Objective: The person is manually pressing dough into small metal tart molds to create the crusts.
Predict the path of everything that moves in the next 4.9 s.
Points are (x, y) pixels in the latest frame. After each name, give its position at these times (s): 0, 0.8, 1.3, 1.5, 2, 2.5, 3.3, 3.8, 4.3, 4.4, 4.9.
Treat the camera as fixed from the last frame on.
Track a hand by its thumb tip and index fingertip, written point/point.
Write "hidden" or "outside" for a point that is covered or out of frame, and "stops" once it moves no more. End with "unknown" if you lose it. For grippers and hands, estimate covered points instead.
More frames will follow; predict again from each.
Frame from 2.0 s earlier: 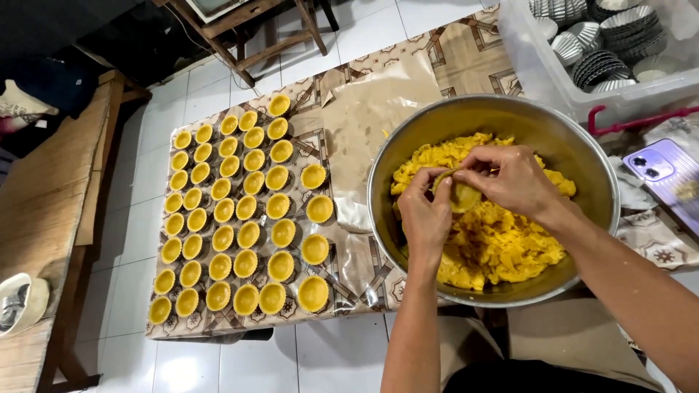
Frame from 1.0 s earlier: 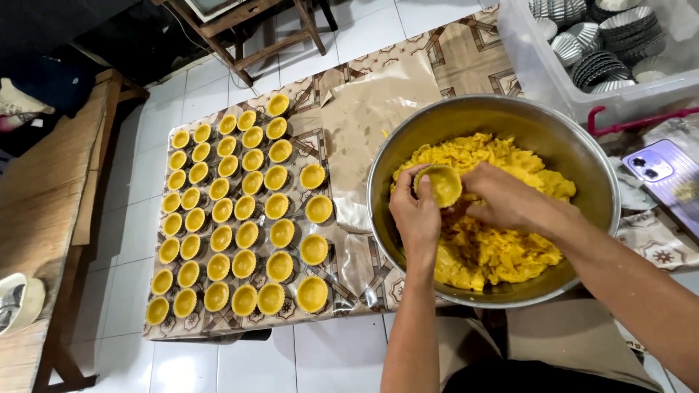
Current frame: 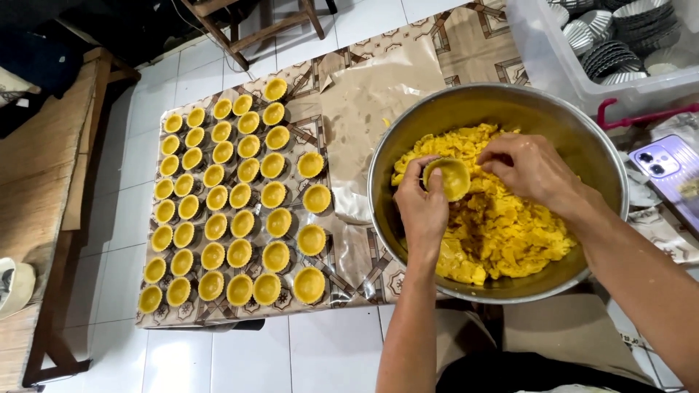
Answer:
small metal tart mold lined with yellow dough: (447, 179) (456, 184) (461, 187) (460, 188) (457, 185) stops
left hand: (435, 171)/(440, 159) (445, 177)/(451, 164) (459, 180)/(460, 166) (453, 177)/(456, 168) (447, 174)/(450, 161) (447, 176)/(453, 163) (448, 171)/(459, 156) (447, 167)/(456, 158) (449, 175)/(457, 156) (447, 176)/(455, 158) (446, 180)/(454, 151)
right hand: (484, 168)/(479, 161) (476, 163)/(472, 152) (459, 170)/(455, 167) (462, 167)/(455, 165) (470, 160)/(466, 157) (461, 176)/(454, 166) (459, 170)/(457, 165) (457, 177)/(456, 171) (455, 168)/(454, 166) (455, 164)/(454, 167) (459, 172)/(457, 171)

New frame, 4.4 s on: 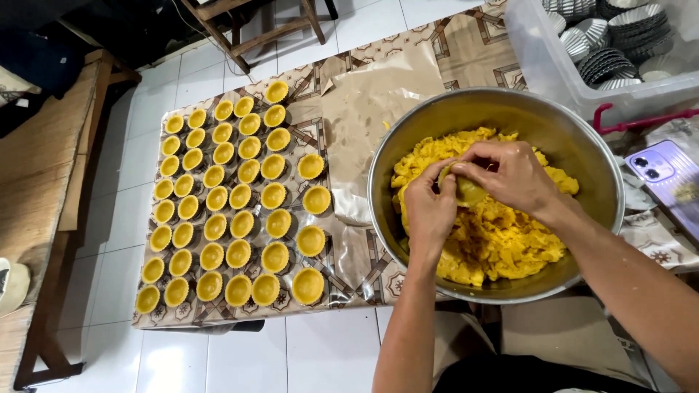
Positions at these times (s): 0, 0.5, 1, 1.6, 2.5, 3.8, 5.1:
left hand: (448, 176)/(456, 159) (446, 180)/(455, 152) (451, 178)/(452, 149) (446, 179)/(451, 150) (448, 170)/(453, 151) (443, 166)/(440, 148) (439, 169)/(448, 156)

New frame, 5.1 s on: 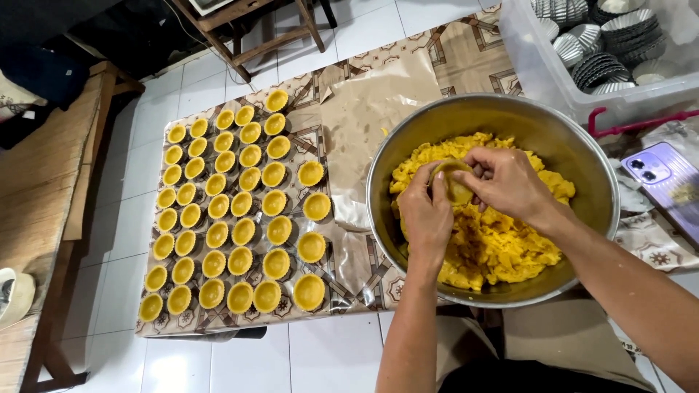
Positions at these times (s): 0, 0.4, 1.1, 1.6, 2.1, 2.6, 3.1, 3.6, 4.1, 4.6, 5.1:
left hand: (438, 173)/(447, 159) (443, 172)/(454, 162) (446, 182)/(453, 158) (448, 180)/(453, 161) (446, 182)/(451, 163) (448, 182)/(454, 154) (446, 185)/(461, 157) (451, 179)/(448, 143) (444, 181)/(450, 167) (451, 181)/(453, 164) (444, 180)/(451, 168)
right hand: (456, 177)/(460, 178) (457, 180)/(463, 183) (456, 174)/(457, 163) (456, 164)/(459, 170) (452, 174)/(454, 172) (456, 169)/(454, 174) (457, 181)/(458, 177) (459, 175)/(458, 178) (458, 180)/(458, 174) stops

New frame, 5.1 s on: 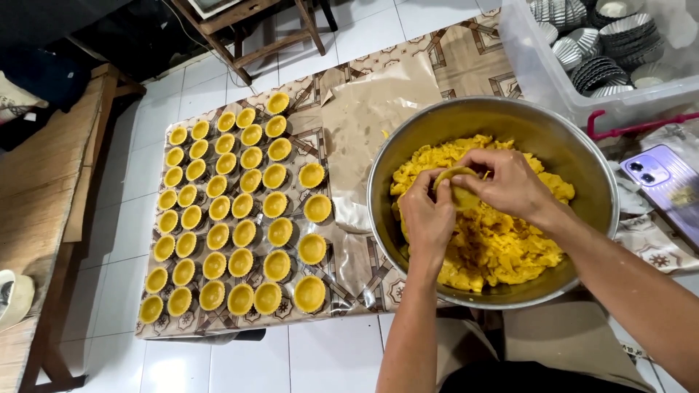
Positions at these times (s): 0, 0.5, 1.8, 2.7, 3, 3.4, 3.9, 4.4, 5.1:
small metal tart mold lined with yellow dough: (457, 189) (460, 189) (452, 189) (455, 187) (454, 191) (454, 190) (451, 187) (438, 182) (438, 180)
left hand: (443, 182)/(450, 171) (446, 184)/(449, 164) (437, 185)/(442, 171) (442, 180)/(441, 166) (442, 181)/(446, 167) (442, 179)/(437, 164) (439, 179)/(444, 164) (418, 182)/(421, 162) (433, 180)/(429, 157)
right hand: (456, 181)/(452, 175) (452, 176)/(451, 175) (450, 179)/(449, 179) (456, 175)/(457, 178) (455, 176)/(455, 181) (458, 175)/(458, 180) (457, 180)/(459, 181) (468, 157)/(455, 174) (464, 182)/(458, 166)

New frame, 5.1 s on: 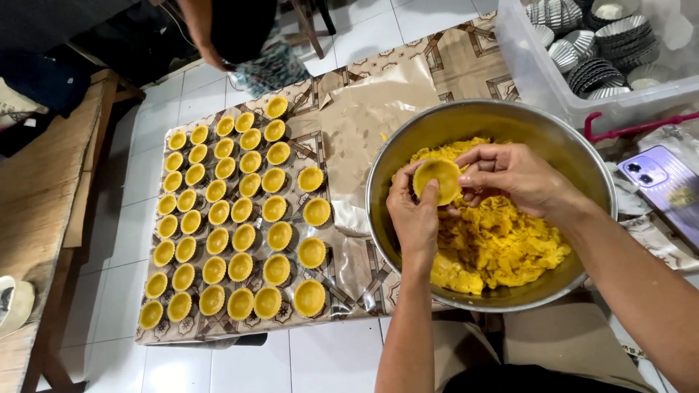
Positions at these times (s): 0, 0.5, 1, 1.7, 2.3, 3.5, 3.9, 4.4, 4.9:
small metal tart mold lined with yellow dough: (437, 181) (447, 185) (431, 177) (437, 182) (446, 195) (445, 180) (453, 191) (453, 191) (458, 187)
left hand: (431, 181)/(428, 159) (443, 184)/(443, 163) (433, 181)/(418, 166) (426, 177)/(424, 167) (417, 168)/(442, 179) (444, 180)/(438, 158) (443, 185)/(446, 169) (440, 184)/(444, 176) (447, 183)/(451, 169)
right hand: (462, 183)/(456, 168) (474, 162)/(473, 171) (441, 198)/(440, 154) (467, 151)/(456, 159) (463, 172)/(461, 176) (465, 156)/(456, 169) (453, 177)/(449, 175) (455, 189)/(453, 184) (455, 181)/(452, 177)

